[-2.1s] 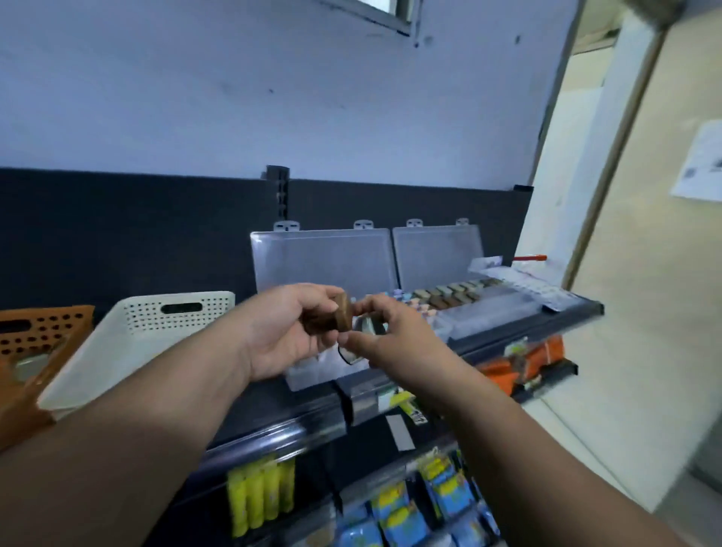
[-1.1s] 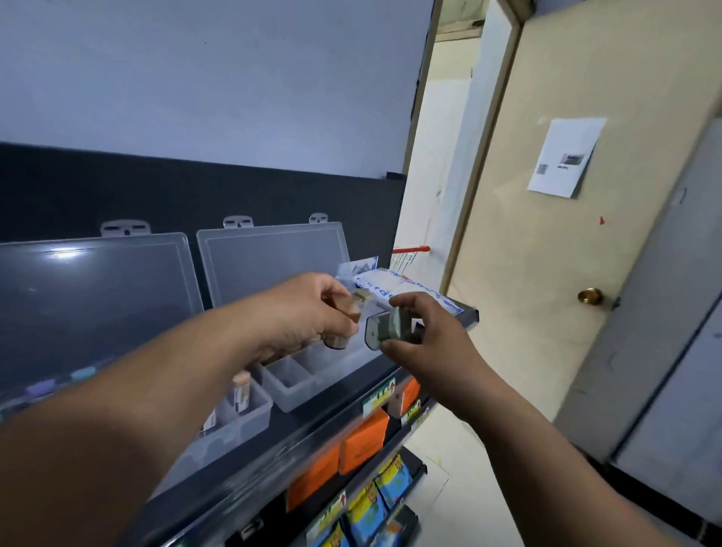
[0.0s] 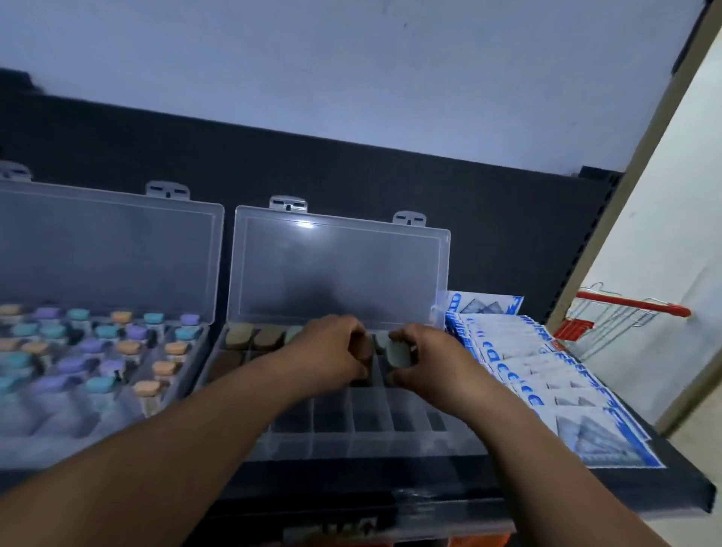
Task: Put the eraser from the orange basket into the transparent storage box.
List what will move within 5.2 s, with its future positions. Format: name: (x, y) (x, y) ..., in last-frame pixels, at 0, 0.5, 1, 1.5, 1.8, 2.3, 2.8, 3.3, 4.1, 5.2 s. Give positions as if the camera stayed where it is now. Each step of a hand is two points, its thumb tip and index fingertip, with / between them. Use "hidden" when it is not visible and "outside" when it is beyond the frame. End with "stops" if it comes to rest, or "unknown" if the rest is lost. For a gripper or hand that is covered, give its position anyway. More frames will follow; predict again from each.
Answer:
brown-capped eraser: (362, 350) (374, 363) hidden hidden hidden hidden hidden hidden hidden hidden
green-capped eraser: (397, 354) (406, 367) hidden hidden hidden hidden hidden hidden hidden hidden
left hand: (371, 373)/(370, 339) (369, 383)/(371, 356) (278, 346)/(280, 295) outside unknown
right hand: (388, 378)/(385, 335) (390, 388)/(387, 346) (310, 341)/(309, 303) outside unknown

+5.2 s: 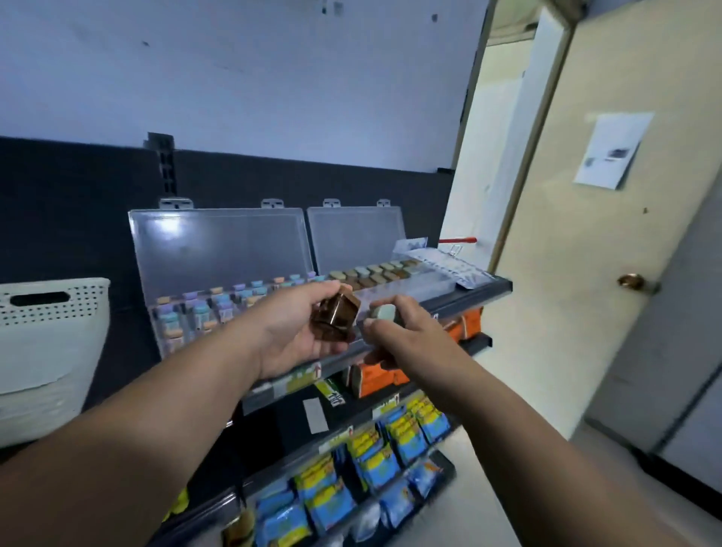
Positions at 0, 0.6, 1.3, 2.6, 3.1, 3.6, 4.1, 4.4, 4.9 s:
brown-capped eraser: (336, 315) (413, 256) (430, 245) (426, 268) hidden hidden hidden hidden hidden
green-capped eraser: (384, 316) (446, 269) (451, 252) (432, 268) hidden hidden hidden hidden hidden
left hand: (338, 287)/(359, 295) (425, 244)/(416, 244) (437, 251)/(435, 238) (431, 271)/(425, 262) (394, 259)/(378, 233) (276, 327)/(223, 280) outside outside outside
right hand: (363, 319)/(364, 315) (442, 285)/(441, 256) (450, 256)/(449, 240) (434, 270)/(425, 259) (403, 255)/(390, 235) (301, 320)/(270, 279) (34, 389)/outside outside outside

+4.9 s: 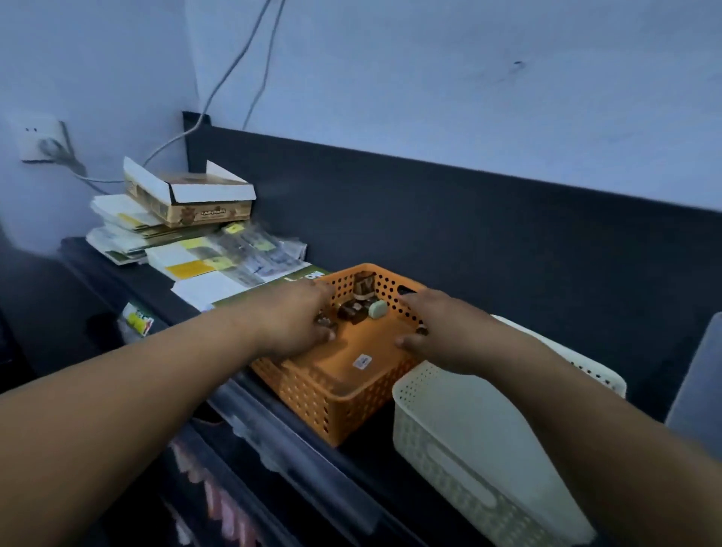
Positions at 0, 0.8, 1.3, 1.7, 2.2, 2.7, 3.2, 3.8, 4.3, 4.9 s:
cream-capped eraser: (359, 349) (365, 324) (356, 289) (352, 280) (418, 274) hidden hidden hidden hidden hidden
green-capped eraser: hidden (409, 324) (387, 306) (369, 292) (436, 317) hidden hidden hidden hidden hidden
left hand: (335, 333)/(337, 291) (351, 324)/(385, 316) (350, 290)/(373, 276) (344, 288)/(368, 269) (415, 291)/(442, 266) unknown
right hand: (389, 336)/(392, 290) (403, 334)/(416, 315) (387, 336)/(395, 327) (365, 311)/(363, 284) (428, 334)/(441, 292) unknown

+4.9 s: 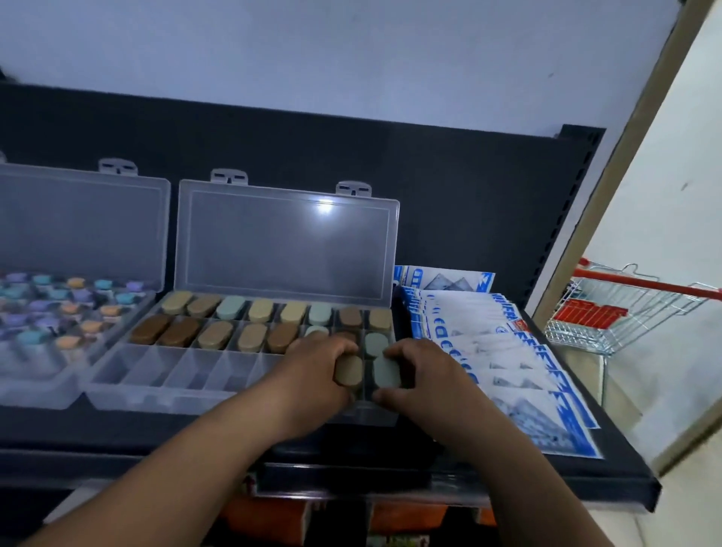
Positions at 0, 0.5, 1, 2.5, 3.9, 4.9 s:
left hand: (361, 390)/(366, 348) (341, 375)/(342, 314) outside outside outside outside
right hand: (370, 391)/(379, 344) (358, 380)/(370, 331) (6, 441)/(54, 328) outside outside outside

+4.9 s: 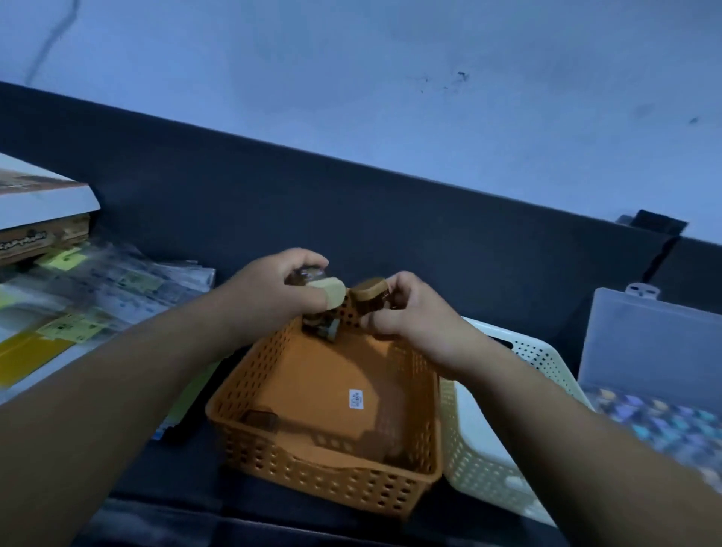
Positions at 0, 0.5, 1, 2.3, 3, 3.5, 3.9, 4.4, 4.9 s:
cream-capped eraser: (318, 289) (690, 445) outside outside outside outside hidden hidden hidden
brown-capped eraser: (371, 294) outside hidden outside outside outside hidden hidden hidden
left hand: (337, 299)/(336, 262) (681, 421)/(667, 424) outside outside outside outside outside outside outside
right hand: (356, 327)/(370, 299) outside outside outside outside outside outside outside outside

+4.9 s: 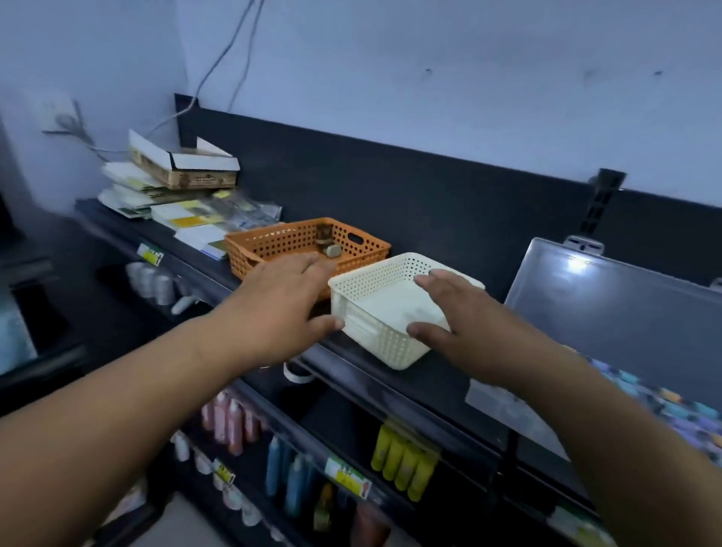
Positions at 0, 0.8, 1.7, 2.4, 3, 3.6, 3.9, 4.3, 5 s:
tan-capped eraser: hidden hidden (282, 263) (301, 197) (460, 328) outside outside outside outside
brown-capped eraser: hidden hidden (303, 281) (313, 210) (515, 392) outside outside outside outside
left hand: (349, 315)/(342, 247) (276, 251)/(285, 238) (269, 267)/(299, 262) (305, 189)/(311, 189) (466, 318)/(478, 312) outside outside outside outside
right hand: (405, 322)/(411, 267) (296, 257)/(300, 236) (297, 287)/(303, 280) (311, 191)/(312, 208) (547, 363)/(510, 358) outside outside outside outside

